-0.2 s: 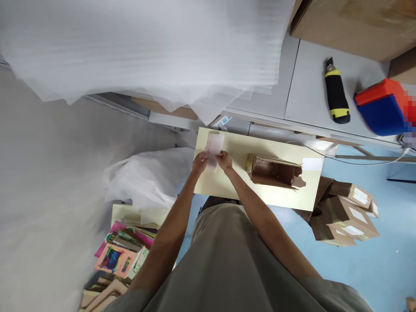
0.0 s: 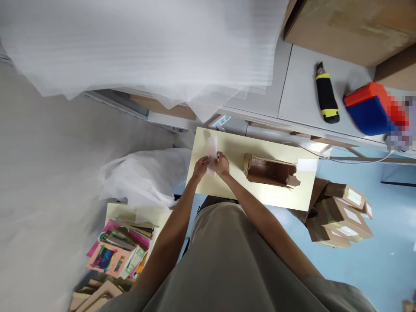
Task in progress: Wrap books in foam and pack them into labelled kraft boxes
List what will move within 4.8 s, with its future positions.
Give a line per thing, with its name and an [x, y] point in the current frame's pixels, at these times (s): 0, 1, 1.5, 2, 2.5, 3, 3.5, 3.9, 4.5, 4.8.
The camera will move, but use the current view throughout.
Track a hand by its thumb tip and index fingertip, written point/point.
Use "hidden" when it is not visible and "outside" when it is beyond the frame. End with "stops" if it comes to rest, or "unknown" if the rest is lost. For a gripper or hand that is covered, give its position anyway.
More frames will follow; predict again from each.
small kraft cardboard box: [270, 172] [270, 172] [270, 172] [270, 172] [270, 172] [269, 169] [267, 167] [266, 166] stops
book wrapped in white foam: [212, 154] [301, 164] [283, 168] [277, 168] [270, 169] [270, 169] [270, 169] [270, 169] hidden hidden
left hand: [210, 160]/[210, 158] [291, 169]/[284, 163] [274, 169]/[277, 165] [266, 171]/[270, 168] [262, 172]/[267, 169] [252, 168]/[252, 162] [263, 181]/[259, 164] [258, 171]/[252, 155] [252, 167]/[254, 151] [251, 168]/[254, 163]
right hand: [216, 160]/[215, 154] [288, 177]/[284, 166] [293, 176]/[289, 164] [291, 176]/[289, 165] [310, 181]/[304, 173] [296, 175]/[291, 170] [274, 182]/[278, 166] [281, 178]/[281, 170] [287, 172]/[292, 161] [287, 174]/[284, 165]

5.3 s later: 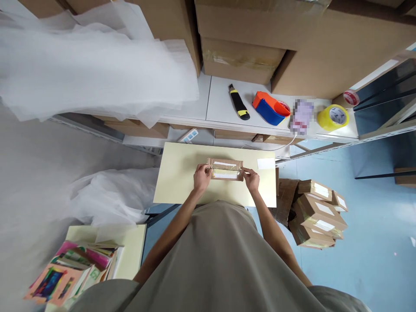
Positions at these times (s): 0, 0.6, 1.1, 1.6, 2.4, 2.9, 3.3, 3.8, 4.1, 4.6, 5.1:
orange and blue tape dispenser: [270, 107] [270, 107] [270, 107] [270, 107] [261, 118] [226, 168] [215, 169] [212, 183] [213, 184] [211, 191] [208, 182]
left hand: [210, 169]/[211, 168] [212, 176]/[211, 175] [213, 176]/[211, 174] [239, 147]/[240, 140] [249, 152]/[249, 142] [217, 181]/[216, 179] [201, 183]/[203, 182] [194, 171]/[199, 171] [200, 173]/[202, 175] [203, 183]/[206, 187] [200, 175]/[200, 180]
right hand: [242, 170]/[241, 169] [243, 177]/[241, 177] [243, 176]/[242, 177] [263, 145]/[261, 136] [259, 133]/[261, 130] [219, 181]/[225, 172] [204, 180]/[212, 176] [207, 194]/[214, 186] [208, 190]/[218, 190] [205, 194]/[222, 198] [200, 185]/[219, 189]

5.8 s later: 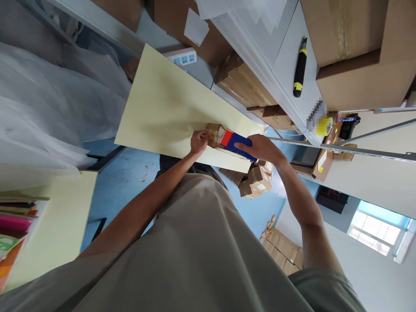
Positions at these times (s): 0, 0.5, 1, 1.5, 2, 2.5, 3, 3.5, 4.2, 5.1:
small kraft cardboard box: [220, 137] [220, 137] [220, 138] [226, 139] [228, 143] stops
orange and blue tape dispenser: [237, 144] [237, 146] [238, 146] [237, 148] [247, 151] [241, 149] [240, 148] [258, 152] [253, 153] [253, 152]
left hand: [209, 133]/[208, 134] [208, 138]/[207, 137] [211, 148]/[218, 138] [223, 148]/[227, 138] [217, 148]/[223, 139] [214, 147]/[222, 138] [218, 137]/[213, 135] [217, 135]/[212, 136] [220, 135]/[213, 136] [221, 135]/[214, 136]
right hand: [233, 144]/[247, 153] [233, 147]/[247, 156] [232, 146]/[246, 155] [234, 149]/[247, 155] [243, 151]/[254, 157] [239, 150]/[244, 150] [240, 149]/[239, 145] [258, 154]/[259, 156] [253, 154]/[255, 155] [253, 154]/[254, 154]

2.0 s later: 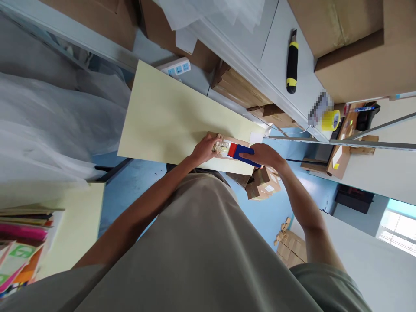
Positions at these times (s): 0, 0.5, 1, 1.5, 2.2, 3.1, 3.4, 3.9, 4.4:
orange and blue tape dispenser: [243, 154] [239, 152] [239, 151] [258, 154] [254, 154] [254, 154] [255, 153] [255, 152] [259, 152]
left hand: [215, 152]/[221, 143] [212, 152]/[219, 142] [216, 141]/[211, 140] [215, 140]/[209, 141] [217, 139]/[211, 141] [219, 140]/[212, 141] [219, 139]/[214, 140] [220, 142]/[215, 141] [216, 137]/[216, 134]
right hand: [239, 155]/[251, 160] [237, 153]/[244, 153] [239, 152]/[238, 147] [258, 156]/[260, 158] [254, 156]/[257, 157] [255, 156]/[256, 156] unknown

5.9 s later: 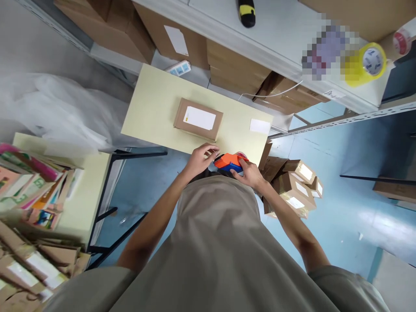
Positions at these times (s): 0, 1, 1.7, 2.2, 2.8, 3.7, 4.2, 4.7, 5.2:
small kraft cardboard box: [198, 120] [198, 120] [198, 120] [198, 120] [198, 120] [209, 116] [211, 114] [212, 117] [214, 121]
orange and blue tape dispenser: [231, 164] [238, 162] [236, 151] [237, 151] [234, 153] [224, 154] [225, 151] [247, 161] [241, 141]
left hand: [220, 151]/[219, 151] [203, 146]/[203, 146] [206, 137]/[206, 137] [203, 141]/[204, 141] [198, 139]/[200, 142] [210, 132]/[205, 126] [227, 121]/[205, 105] [224, 124]/[208, 106] [225, 135]/[216, 115]
right hand: [230, 169]/[234, 161] [237, 166]/[244, 161] [234, 155]/[242, 149] [233, 156]/[241, 151] [231, 157]/[236, 153] [224, 159]/[226, 154] [229, 156]/[226, 153] [247, 165]/[246, 161] [244, 146]/[243, 143]

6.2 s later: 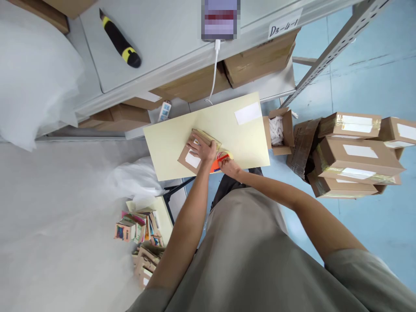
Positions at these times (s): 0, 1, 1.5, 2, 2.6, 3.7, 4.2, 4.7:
small kraft cardboard box: [198, 152] [197, 152] [196, 148] [198, 147] [195, 147] [191, 148] [179, 156] [179, 156]
orange and blue tape dispenser: [221, 161] [230, 151] [228, 161] [236, 141] [236, 148] [233, 138] [133, 15] [138, 18]
left hand: [215, 141]/[196, 133] [215, 150]/[206, 136] [215, 158]/[217, 151] [218, 157]/[220, 155] [214, 157]/[219, 156] [213, 159]/[217, 157] [132, 75]/[138, 76] [179, 127]/[182, 124]
right hand: [225, 165]/[222, 163] [234, 153]/[233, 152] [236, 163]/[231, 159] [237, 148]/[240, 142] [235, 152]/[240, 145] [231, 141]/[240, 139] [155, 54]/[160, 35] [166, 75]/[154, 48]

